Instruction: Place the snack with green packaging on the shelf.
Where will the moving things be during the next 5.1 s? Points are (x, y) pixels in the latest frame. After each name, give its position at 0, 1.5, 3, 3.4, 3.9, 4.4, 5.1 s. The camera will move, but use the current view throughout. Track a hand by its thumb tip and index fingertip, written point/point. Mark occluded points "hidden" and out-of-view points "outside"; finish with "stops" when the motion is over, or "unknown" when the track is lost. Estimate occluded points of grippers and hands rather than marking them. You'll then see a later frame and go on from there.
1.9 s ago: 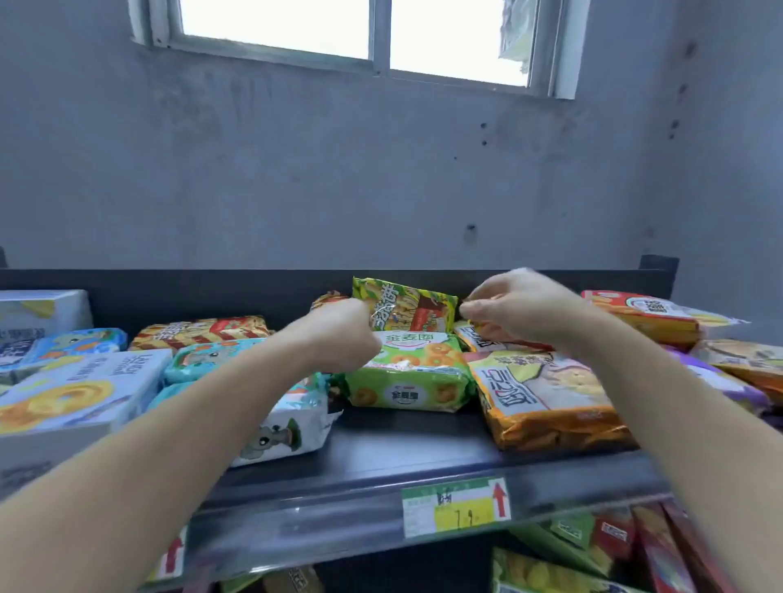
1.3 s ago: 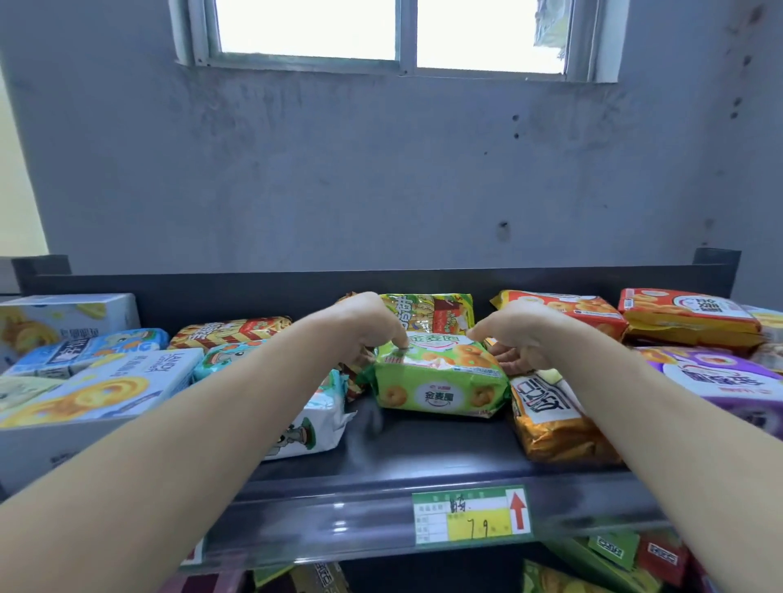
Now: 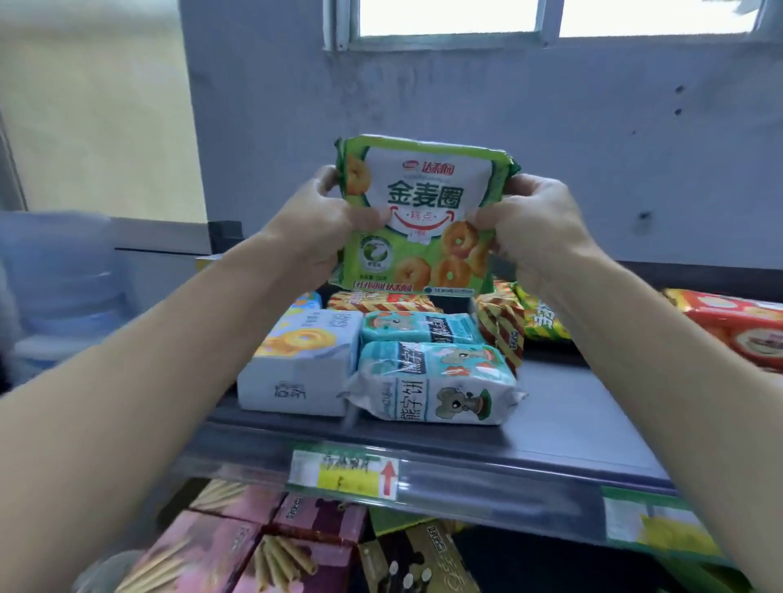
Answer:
green ring biscuit pack: (422, 218) (74, 238) (236, 270) (239, 270) (245, 275) stops
pale blue butter cookie box: hidden (223, 279) (332, 295) (337, 291) stops
left hand: (384, 219)/(375, 186) (62, 233)/(45, 214) (231, 272)/(235, 260) (235, 273)/(236, 264) (246, 222)/(250, 208) (390, 249)/(403, 233) outside
right hand: (472, 216)/(467, 195) (206, 262)/(204, 242) (292, 273)/(304, 281) (282, 283)/(298, 287) (301, 223)/(307, 228) (511, 183)/(523, 190) outside

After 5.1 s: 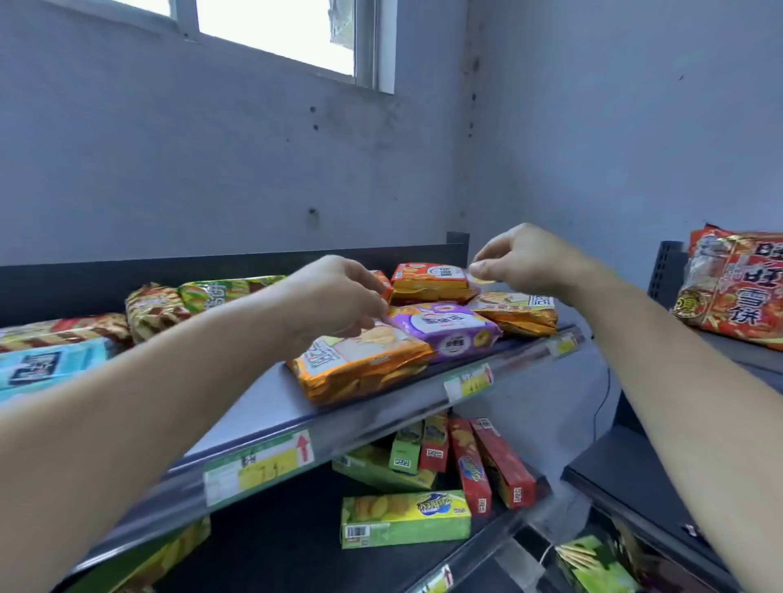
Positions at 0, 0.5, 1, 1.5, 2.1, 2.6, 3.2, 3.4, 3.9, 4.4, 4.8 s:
purple ring biscuit pack: (440, 328) (448, 331) (447, 326) (459, 266) (233, 245) outside outside outside outside outside outside
left hand: (385, 311)/(389, 301) (415, 317)/(408, 327) (432, 317)/(412, 319) (453, 267)/(413, 241) (223, 249)/(217, 234) outside unknown
right hand: (467, 267)/(468, 271) (471, 296)/(474, 308) (458, 304)/(468, 307) (489, 263)/(496, 235) (231, 204)/(252, 153) outside outside outside outside outside outside

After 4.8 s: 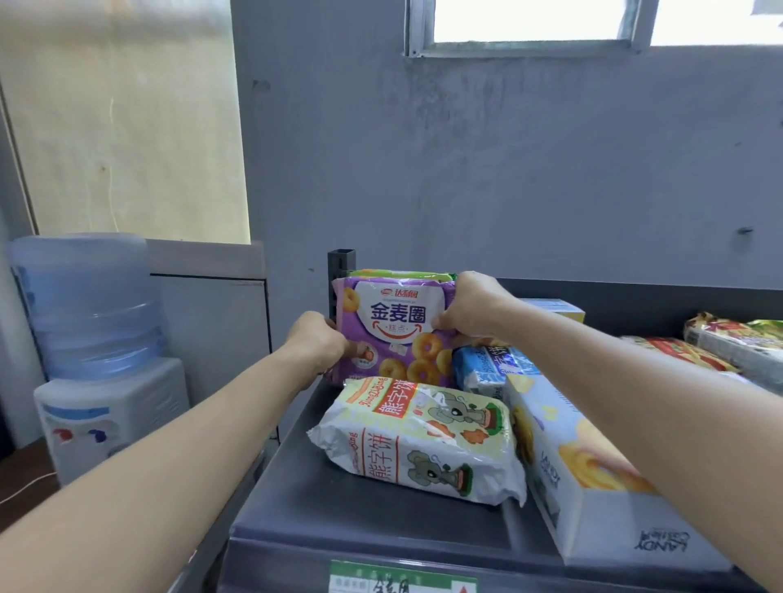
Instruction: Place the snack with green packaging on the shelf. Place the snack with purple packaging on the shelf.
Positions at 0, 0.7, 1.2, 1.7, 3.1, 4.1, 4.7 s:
purple ring biscuit pack: (395, 330) (377, 314) stops
left hand: (369, 340)/(353, 333) (592, 291)/(582, 261) outside outside outside outside outside
right hand: (428, 319)/(446, 311) (611, 272)/(606, 267) outside outside outside outside outside

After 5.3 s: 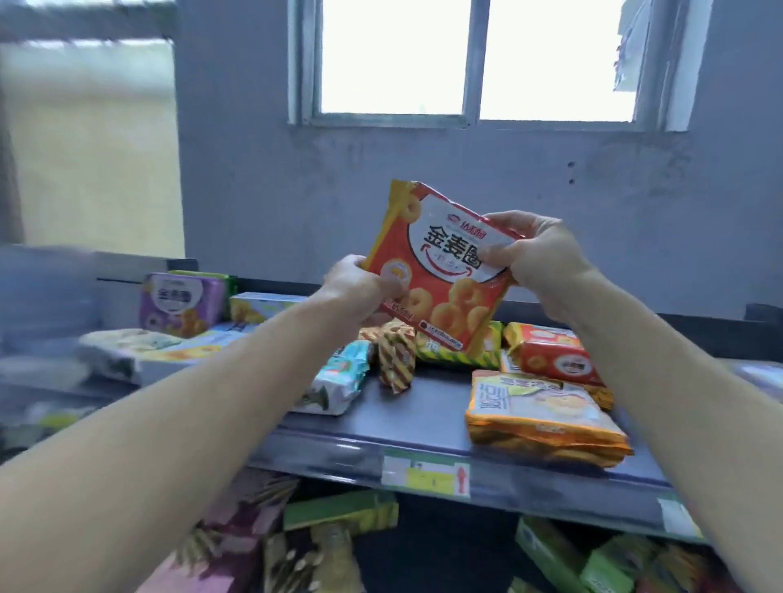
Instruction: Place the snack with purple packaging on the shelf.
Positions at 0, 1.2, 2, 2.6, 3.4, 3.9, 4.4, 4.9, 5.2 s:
red ring biscuit pack: (440, 267) (40, 257) (97, 306) (131, 309) (112, 308) (112, 308) (112, 308) (112, 308) hidden
pale green koala biscuit bag: (128, 351) (128, 351) (128, 351) (128, 351) (129, 363) (118, 360) (102, 303) (287, 272) (519, 295)
left hand: (408, 290)/(393, 274) (18, 275)/outside (91, 327)/(91, 320) (130, 322)/(126, 320) (127, 336)/(122, 341) (126, 347)/(124, 345) (120, 294)/(124, 280) (293, 266)/(292, 229) (508, 292)/(504, 245)
right hand: (475, 251)/(475, 226) (106, 245)/(97, 239) (133, 285)/(151, 274) (176, 287)/(180, 289) (168, 320)/(182, 330) (163, 323)/(166, 328) (157, 276)/(165, 279) (339, 263)/(324, 251) (572, 283)/(554, 260)

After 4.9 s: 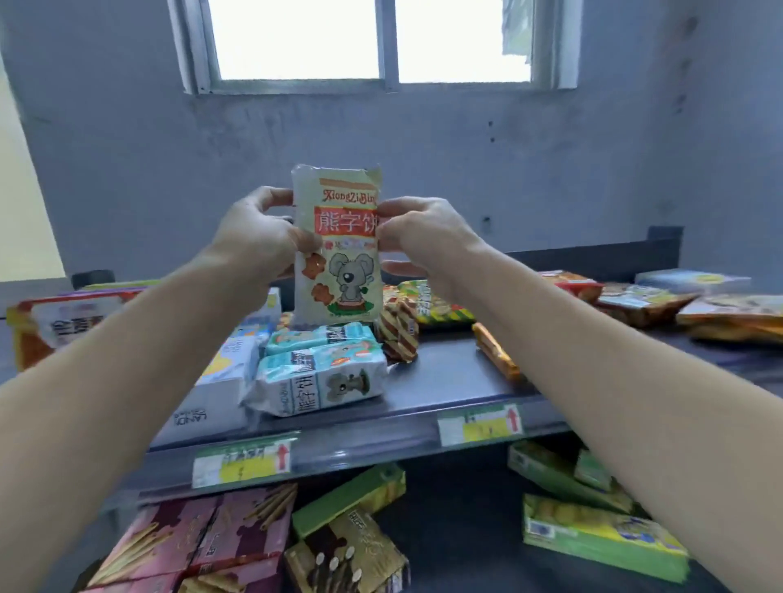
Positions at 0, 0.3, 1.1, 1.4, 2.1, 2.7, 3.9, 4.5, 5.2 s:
pale green koala biscuit bag: (338, 245) (596, 228) (717, 235) (742, 227) (752, 232) (720, 213) (613, 243) (599, 249) (596, 252)
left hand: (321, 241)/(308, 199) (554, 232)/(544, 188) (693, 243)/(694, 208) (712, 232)/(710, 203) (703, 237)/(714, 210) (680, 218)/(661, 186) (583, 242)/(576, 223) (574, 247)/(558, 226) (574, 250)/(556, 232)
right hand: (376, 230)/(358, 218) (618, 213)/(604, 192) (761, 217)/(736, 206) (769, 209)/(746, 201) (750, 214)/(728, 207) (725, 192)/(705, 188) (601, 228)/(601, 229) (599, 253)/(594, 251) (594, 273)/(584, 268)

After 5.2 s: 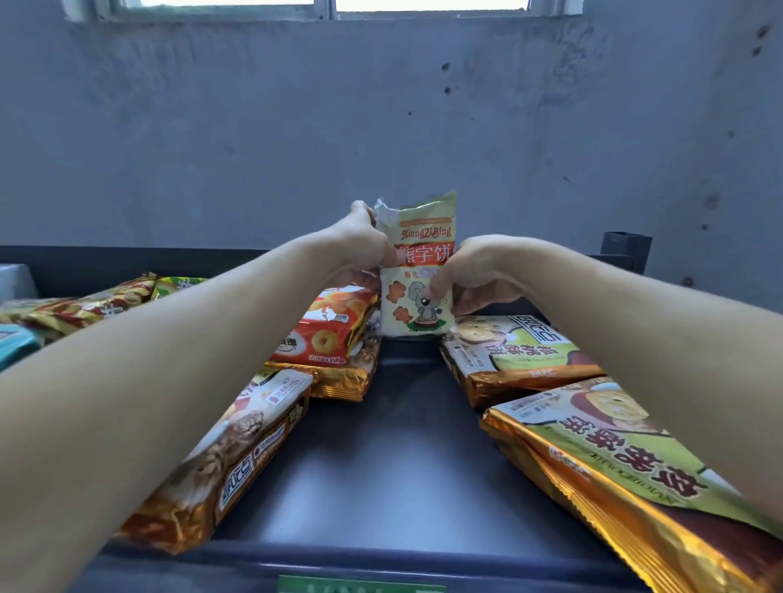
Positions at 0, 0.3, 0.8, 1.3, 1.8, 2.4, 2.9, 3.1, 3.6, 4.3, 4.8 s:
red ring biscuit pack: (328, 326) (328, 326) (328, 326) (328, 326) (328, 326) (328, 326) (328, 326) (328, 326) (269, 320) (60, 210) outside
pale green koala biscuit bag: (416, 267) (407, 278) (397, 294) (391, 296) (389, 300) (326, 303) (326, 303) (326, 303) (326, 303) (326, 303) hidden
left hand: (401, 258)/(386, 225) (390, 269)/(374, 233) (377, 280)/(370, 248) (377, 282)/(371, 264) (368, 274)/(363, 262) (355, 230)/(358, 201) (206, 234)/(221, 216) (182, 264)/(196, 253) (253, 299)/(226, 307) (48, 229)/(2, 197) outside
right hand: (426, 300)/(424, 289) (413, 305)/(416, 293) (401, 312)/(407, 303) (408, 297)/(415, 293) (418, 295)/(421, 291) (400, 256)/(400, 245) (279, 242)/(301, 247) (287, 272)/(316, 285) (303, 298)/(332, 312) (151, 237)/(146, 230) outside

